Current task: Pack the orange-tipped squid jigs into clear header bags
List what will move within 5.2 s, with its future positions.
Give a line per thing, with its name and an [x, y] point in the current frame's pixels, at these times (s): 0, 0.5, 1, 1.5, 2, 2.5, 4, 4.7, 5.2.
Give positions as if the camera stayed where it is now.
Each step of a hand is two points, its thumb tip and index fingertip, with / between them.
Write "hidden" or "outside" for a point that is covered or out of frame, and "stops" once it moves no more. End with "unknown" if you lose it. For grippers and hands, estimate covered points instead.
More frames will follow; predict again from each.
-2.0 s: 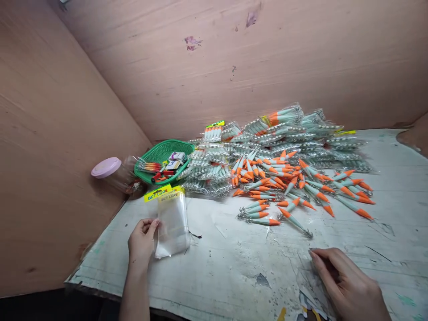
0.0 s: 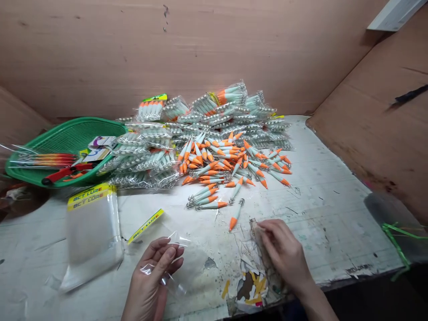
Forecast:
clear bag with yellow header: [164, 251] [171, 249] [179, 247] [175, 249] [176, 253] [178, 243] [149, 255] [155, 255] [166, 255]
orange-tipped squid jig: [236, 216] [236, 224] [238, 234] [236, 235] [214, 242] [183, 252] [142, 260] [150, 258] [164, 254]
orange-tipped squid jig: [212, 205] [212, 205] [212, 205] [212, 205] [212, 205] [212, 205] [210, 213] [219, 216] [190, 277]
left hand: [175, 248]/[166, 240] [180, 248]/[170, 241] [187, 246]/[176, 240] [186, 246]/[176, 239] [188, 242]/[185, 235] [172, 243]/[187, 226] [147, 248]/[152, 235] [150, 247]/[156, 227] [163, 239]/[169, 224]
right hand: [264, 232]/[255, 226] [249, 215]/[242, 208] [256, 239]/[250, 233] [255, 255]/[243, 250] unknown

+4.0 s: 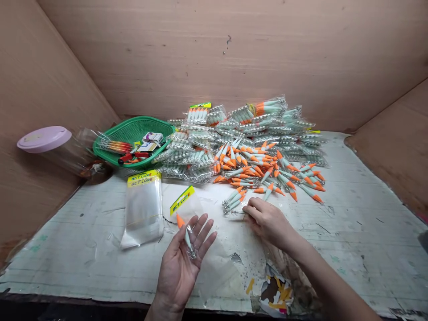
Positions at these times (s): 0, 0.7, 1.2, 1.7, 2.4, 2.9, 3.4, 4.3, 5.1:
clear bag with yellow header: [199, 230] [198, 234] [210, 234] [214, 238] [200, 237] [195, 233] [208, 236] [198, 240] [205, 236]
orange-tipped squid jig: [186, 235] [189, 237] [202, 236] [206, 238] [190, 238] [185, 236] [204, 237] [191, 242] [198, 240]
orange-tipped squid jig: [239, 212] [250, 215] [230, 257] [213, 246] [195, 234] [190, 231] [209, 234] [196, 237] [204, 237]
orange-tipped squid jig: [235, 204] [235, 204] [235, 204] [235, 204] [235, 204] [245, 210] [241, 266] [199, 229] [207, 228]
pair of orange-tipped squid jigs: [233, 199] [233, 199] [233, 199] [233, 199] [233, 199] [233, 199] [233, 199] [236, 195] [256, 209]
left hand: [189, 228]/[195, 217] [190, 227]/[193, 213] [203, 223]/[206, 213] [205, 225]/[210, 215] [188, 229]/[192, 214] [186, 226]/[189, 213] [204, 225]/[209, 216] [194, 231]/[196, 219] [203, 227]/[207, 219]
right hand: [252, 212]/[247, 216] [244, 232]/[240, 226] [251, 292]/[237, 294] unknown

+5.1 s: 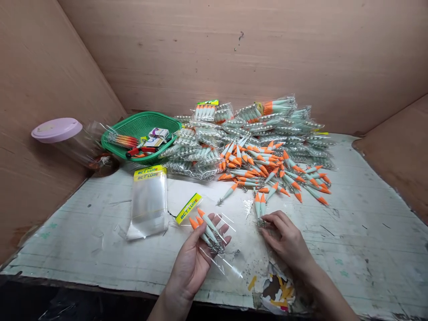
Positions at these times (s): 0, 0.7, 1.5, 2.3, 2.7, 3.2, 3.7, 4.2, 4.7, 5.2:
clear bag with yellow header: [209, 232] [217, 232] [223, 236] [226, 236] [227, 235] [222, 230] stops
orange-tipped squid jig: [203, 235] [213, 236] [216, 245] [217, 240] [218, 240] [214, 236] [209, 225] [209, 224] hidden hidden
orange-tipped squid jig: [209, 233] [219, 233] [223, 242] [223, 238] [224, 237] [221, 237] [215, 223] [214, 222] hidden hidden
orange-tipped squid jig: [211, 225] [222, 227] [225, 231] [227, 230] [227, 230] [224, 232] [220, 226] [220, 223] hidden hidden
pair of orange-tipped squid jigs: [260, 208] [251, 219] [238, 236] [236, 234] [237, 232] [232, 232] [228, 231] [227, 227] [226, 228] [225, 230]
left hand: [207, 223]/[212, 216] [218, 224]/[222, 217] [225, 232]/[232, 226] [234, 236]/[237, 230] [236, 235]/[238, 231] [222, 243]/[205, 219] [226, 259]/[228, 224] [224, 258]/[229, 226] [211, 262]/[221, 230] [211, 259]/[222, 235]

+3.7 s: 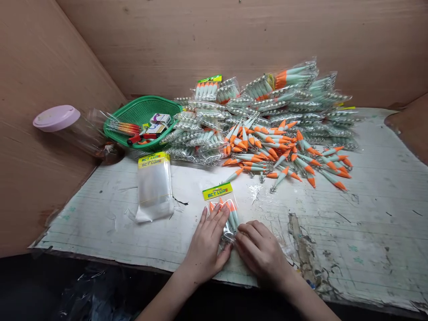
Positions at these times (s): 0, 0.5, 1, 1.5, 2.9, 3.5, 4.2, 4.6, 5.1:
left hand: [229, 242]/[231, 210] [227, 241]/[232, 211] [215, 244]/[224, 216] [215, 242]/[226, 220] [219, 240]/[226, 215] [220, 241]/[226, 216] [232, 234]/[234, 209] stops
right hand: [240, 239]/[234, 237] [236, 235]/[229, 229] [233, 239]/[229, 229] [231, 232]/[231, 228] [231, 234]/[231, 228] [233, 232]/[232, 227] [244, 236]/[238, 237] [243, 237]/[240, 246] [242, 234]/[238, 244]

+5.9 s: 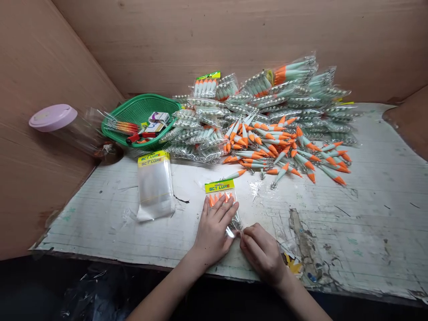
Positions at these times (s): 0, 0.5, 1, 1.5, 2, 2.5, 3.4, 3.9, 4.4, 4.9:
clear bag with yellow header: [223, 210] [223, 208] [221, 204] [222, 207] [226, 205] [226, 204] [226, 206] [225, 206] [228, 215] [227, 218]
orange-tipped squid jig: hidden hidden hidden hidden [217, 201] [217, 199] [216, 207] [215, 210] [218, 216] [218, 219]
orange-tipped squid jig: hidden hidden hidden hidden [222, 204] [222, 203] [221, 207] [220, 210] [223, 216] [223, 220]
orange-tipped squid jig: hidden hidden hidden hidden [226, 204] [226, 203] [226, 207] [225, 209] [228, 215] [227, 219]
pair of orange-tipped squid jigs: [233, 210] [232, 209] [231, 203] [232, 205] [233, 203] [233, 202] [232, 207] [233, 209] [236, 215] [235, 219]
left hand: [234, 229]/[239, 204] [225, 227]/[232, 201] [220, 228]/[230, 205] [220, 227]/[229, 202] [213, 223]/[221, 200] [216, 229]/[222, 201] [214, 234]/[206, 218] [201, 239]/[209, 224] [209, 248]/[218, 252] [214, 234]/[214, 243]
right hand: [244, 236]/[239, 244] [240, 229]/[238, 233] [241, 227]/[238, 235] [234, 227]/[230, 223] [231, 225]/[230, 221] [229, 221]/[232, 219] [215, 245]/[216, 252] [322, 237]/[314, 227] [254, 252]/[242, 250] [245, 235]/[245, 243]

